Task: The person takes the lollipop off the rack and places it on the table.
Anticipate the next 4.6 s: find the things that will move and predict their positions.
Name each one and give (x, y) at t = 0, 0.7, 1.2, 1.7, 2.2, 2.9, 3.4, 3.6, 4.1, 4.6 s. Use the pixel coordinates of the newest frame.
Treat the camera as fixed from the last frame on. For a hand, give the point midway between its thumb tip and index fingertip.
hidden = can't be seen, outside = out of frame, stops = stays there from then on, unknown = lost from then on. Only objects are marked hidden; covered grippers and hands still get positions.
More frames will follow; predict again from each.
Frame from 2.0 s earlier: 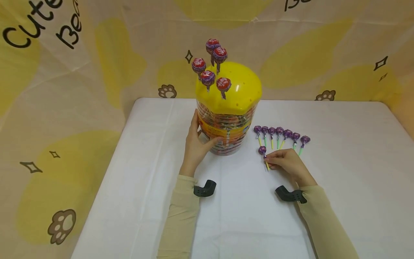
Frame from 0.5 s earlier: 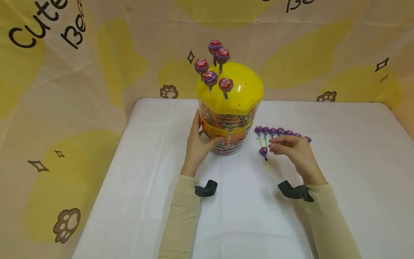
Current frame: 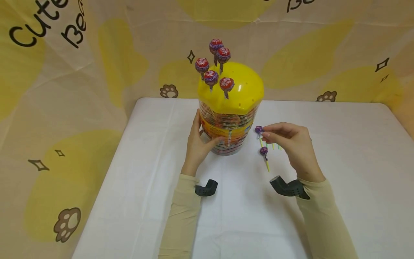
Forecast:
purple lollipop with yellow stick: (226, 86) (226, 86) (226, 86) (226, 86) (233, 80) (256, 94) (271, 110) (275, 118) (276, 130) (276, 146)
right hand: (261, 132) (243, 108) (228, 97) (225, 93) (229, 89) (250, 101) (265, 118) (270, 127) (274, 139) (277, 152)

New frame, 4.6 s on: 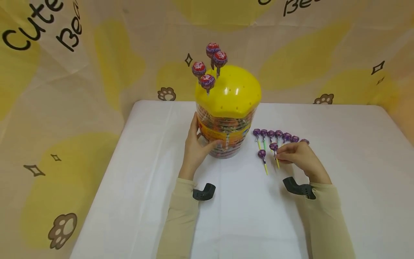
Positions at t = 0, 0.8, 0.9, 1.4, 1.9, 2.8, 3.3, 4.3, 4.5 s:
purple lollipop with yellow stick: (219, 60) (219, 60) (219, 60) (219, 60) (219, 60) (219, 60) (219, 60) (223, 56) (226, 54)
right hand: (275, 155) (271, 160) (271, 160) (274, 145) (274, 119) (239, 82) (221, 71) (217, 66) (219, 65)

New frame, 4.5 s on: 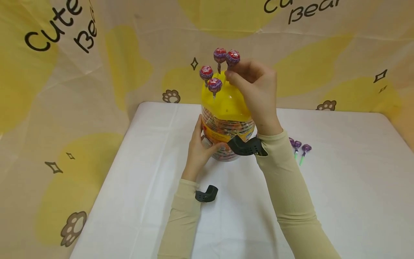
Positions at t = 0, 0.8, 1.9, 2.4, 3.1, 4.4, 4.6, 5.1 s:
purple lollipop with yellow stick: (233, 60) (252, 67) (281, 106) (287, 126) (290, 144) (280, 160) stops
right hand: (226, 69) (243, 79) (275, 115) (281, 135) (285, 152) (280, 166) (281, 166) (281, 150)

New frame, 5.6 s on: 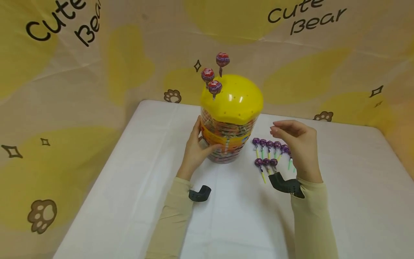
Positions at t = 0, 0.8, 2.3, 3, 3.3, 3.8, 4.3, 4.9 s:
purple lollipop with yellow stick: (223, 61) (223, 61) (230, 55) (249, 67) (265, 89) (284, 126) (289, 152) (283, 163)
right hand: (271, 126) (242, 82) (222, 66) (239, 77) (256, 97) (278, 134) (286, 161) (284, 170)

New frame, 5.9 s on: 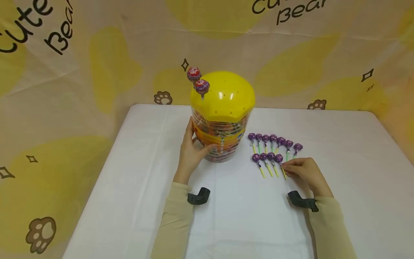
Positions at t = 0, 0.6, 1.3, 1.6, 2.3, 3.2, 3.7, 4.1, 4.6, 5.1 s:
purple lollipop with yellow stick: (202, 88) (202, 88) (202, 88) (202, 88) (202, 88) (202, 86) (205, 82) (213, 77) (225, 85) (239, 95)
right hand: (281, 166) (285, 162) (268, 131) (258, 121) (227, 100) (200, 94) (201, 89) (206, 86) (217, 93) (232, 103)

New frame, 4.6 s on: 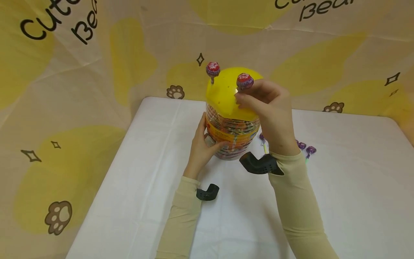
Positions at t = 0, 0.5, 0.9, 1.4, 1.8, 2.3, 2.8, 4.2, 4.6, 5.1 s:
purple lollipop with yellow stick: (245, 83) (259, 94) (279, 112) (295, 130) (300, 140) (309, 153) (302, 163) (299, 162) (299, 162) hidden
right hand: (236, 91) (251, 102) (271, 119) (289, 137) (297, 149) (306, 162) (301, 169) (298, 149) (286, 127) (264, 101)

